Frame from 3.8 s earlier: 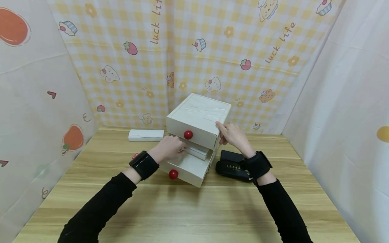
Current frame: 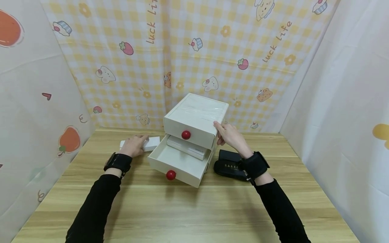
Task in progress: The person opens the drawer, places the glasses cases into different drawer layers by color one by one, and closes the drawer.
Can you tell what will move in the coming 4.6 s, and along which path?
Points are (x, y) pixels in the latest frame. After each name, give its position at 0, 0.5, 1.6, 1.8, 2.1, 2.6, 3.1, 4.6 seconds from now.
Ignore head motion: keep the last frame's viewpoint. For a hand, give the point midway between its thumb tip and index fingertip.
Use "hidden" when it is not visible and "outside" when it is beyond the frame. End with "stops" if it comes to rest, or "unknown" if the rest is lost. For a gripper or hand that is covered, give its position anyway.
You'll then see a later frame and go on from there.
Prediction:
white rectangular glasses case: (140, 144) (131, 141) (134, 138) (141, 141) (153, 146) (170, 153) (180, 157) (184, 160)
left hand: (143, 146) (133, 143) (136, 141) (143, 144) (155, 149) (171, 159) (180, 161) (183, 160)

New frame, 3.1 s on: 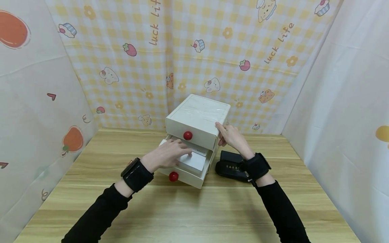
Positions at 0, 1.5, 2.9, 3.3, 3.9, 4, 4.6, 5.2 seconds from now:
cream drawer with red knob: (181, 169) (181, 169) (181, 168) (182, 164) (185, 158) (186, 156) (189, 148) (189, 147)
left hand: (182, 161) (185, 160) (176, 179) (176, 173) (180, 165) (182, 163) (189, 152) (190, 151)

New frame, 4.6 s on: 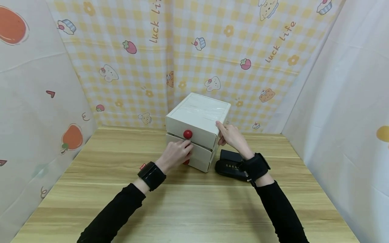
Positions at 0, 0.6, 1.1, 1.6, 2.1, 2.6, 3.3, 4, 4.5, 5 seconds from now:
left hand: (189, 151) (190, 150) (188, 147) (162, 118) (167, 122) stops
right hand: (215, 131) (215, 131) (215, 131) (215, 131) (215, 131) (211, 142) (186, 163) stops

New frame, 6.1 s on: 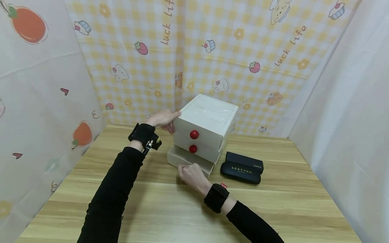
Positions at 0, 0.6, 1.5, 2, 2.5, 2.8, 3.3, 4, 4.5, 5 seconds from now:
cream drawer with red knob: (190, 163) (188, 166) (185, 172) stops
right hand: (184, 170) (176, 178) (174, 184) (177, 189) (205, 171) (222, 161) (230, 167) (234, 172) (236, 171) (236, 170)

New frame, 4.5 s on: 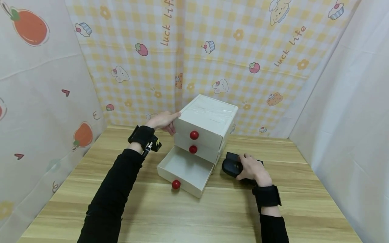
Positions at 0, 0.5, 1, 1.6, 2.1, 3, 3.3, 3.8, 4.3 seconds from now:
black oval glasses case with gold lettering: (243, 171) (243, 170) (228, 172) (200, 166) (187, 165) (189, 173) (192, 167) (194, 163) (197, 158)
right hand: (236, 171) (236, 170) (219, 173) (193, 167) (181, 165) (185, 174) (184, 169) (187, 170) (190, 167)

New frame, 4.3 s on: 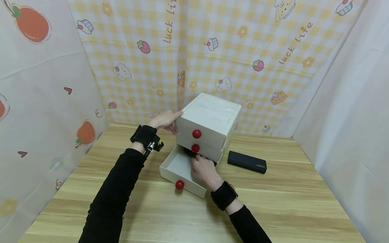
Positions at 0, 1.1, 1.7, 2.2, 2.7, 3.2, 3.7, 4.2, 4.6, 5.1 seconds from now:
black rectangular glasses case: (247, 162) (247, 162) (247, 162) (247, 161) (247, 162) (246, 166) (248, 168) (240, 169) (226, 170) (205, 167)
right hand: (192, 166) (212, 168) (228, 158) (236, 158) (237, 160) (237, 163) (237, 167) (229, 170) (215, 171) (195, 167)

